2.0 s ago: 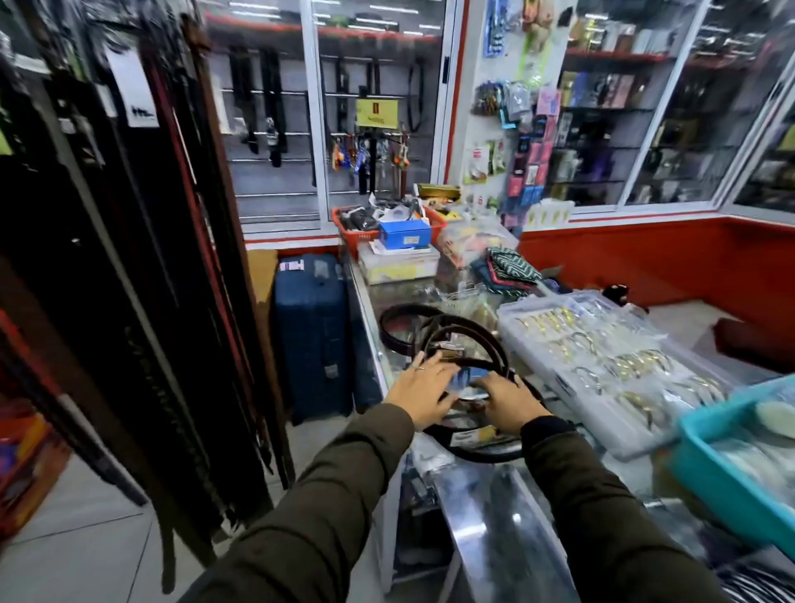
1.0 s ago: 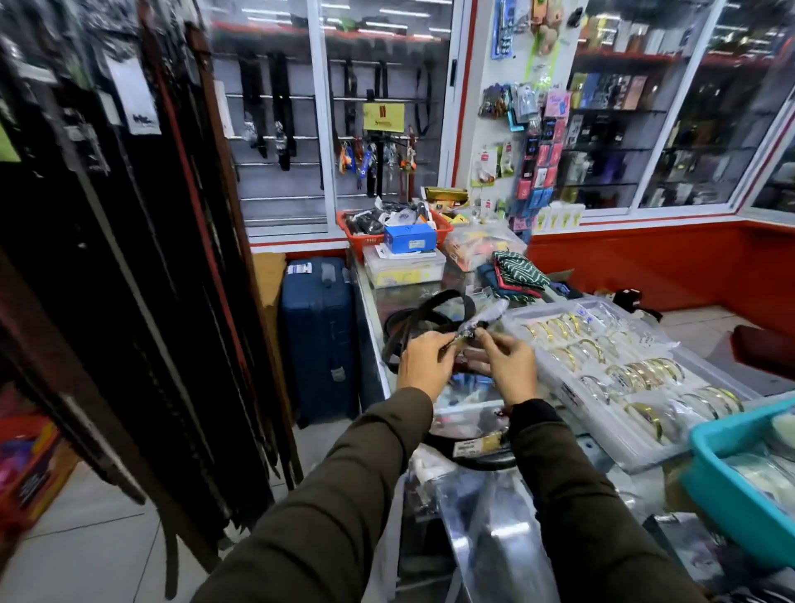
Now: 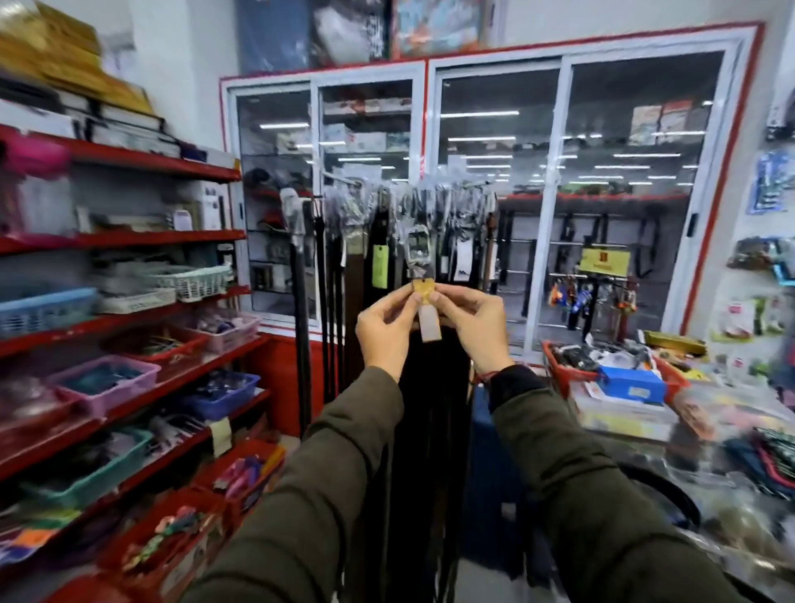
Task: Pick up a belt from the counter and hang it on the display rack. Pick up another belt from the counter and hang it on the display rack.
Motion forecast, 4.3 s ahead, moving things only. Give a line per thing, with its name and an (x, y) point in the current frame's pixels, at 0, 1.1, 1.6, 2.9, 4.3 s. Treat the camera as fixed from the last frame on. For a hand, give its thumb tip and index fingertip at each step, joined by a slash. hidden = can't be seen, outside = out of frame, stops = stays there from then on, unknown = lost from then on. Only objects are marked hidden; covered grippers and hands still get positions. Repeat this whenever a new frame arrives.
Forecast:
dark brown belt with yellow tag: (429, 423) (343, 376) (353, 360) stops
black belt with yellow barcode tag: outside outside outside outside (439, 486)
left hand: (417, 300)/(413, 292) (334, 236)/(335, 229) (425, 341)/(426, 309) outside (433, 360)/(433, 351)
right hand: (432, 297)/(431, 290) (352, 238)/(352, 232) (453, 340)/(467, 315) outside (454, 350)/(455, 336)

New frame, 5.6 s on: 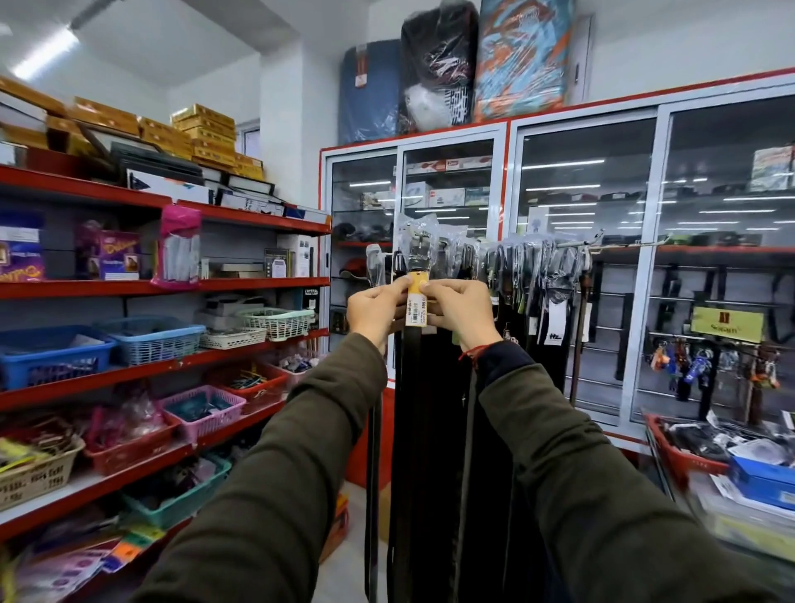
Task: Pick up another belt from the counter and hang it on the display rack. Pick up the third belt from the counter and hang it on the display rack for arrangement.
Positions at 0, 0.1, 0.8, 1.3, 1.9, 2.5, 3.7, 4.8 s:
black belt with plastic-wrapped buckle: outside outside outside outside outside outside (583, 436) (566, 409)
left hand: (411, 281)/(413, 292) (417, 283)/(417, 295) (543, 480)/(537, 432) outside outside (697, 580)/(692, 561) (588, 300)/(577, 298) (553, 303)/(558, 256)
right hand: (422, 291)/(418, 290) (424, 294)/(421, 292) (572, 478)/(592, 448) outside outside (721, 588)/(720, 584) (601, 304)/(599, 297) (571, 310)/(583, 265)

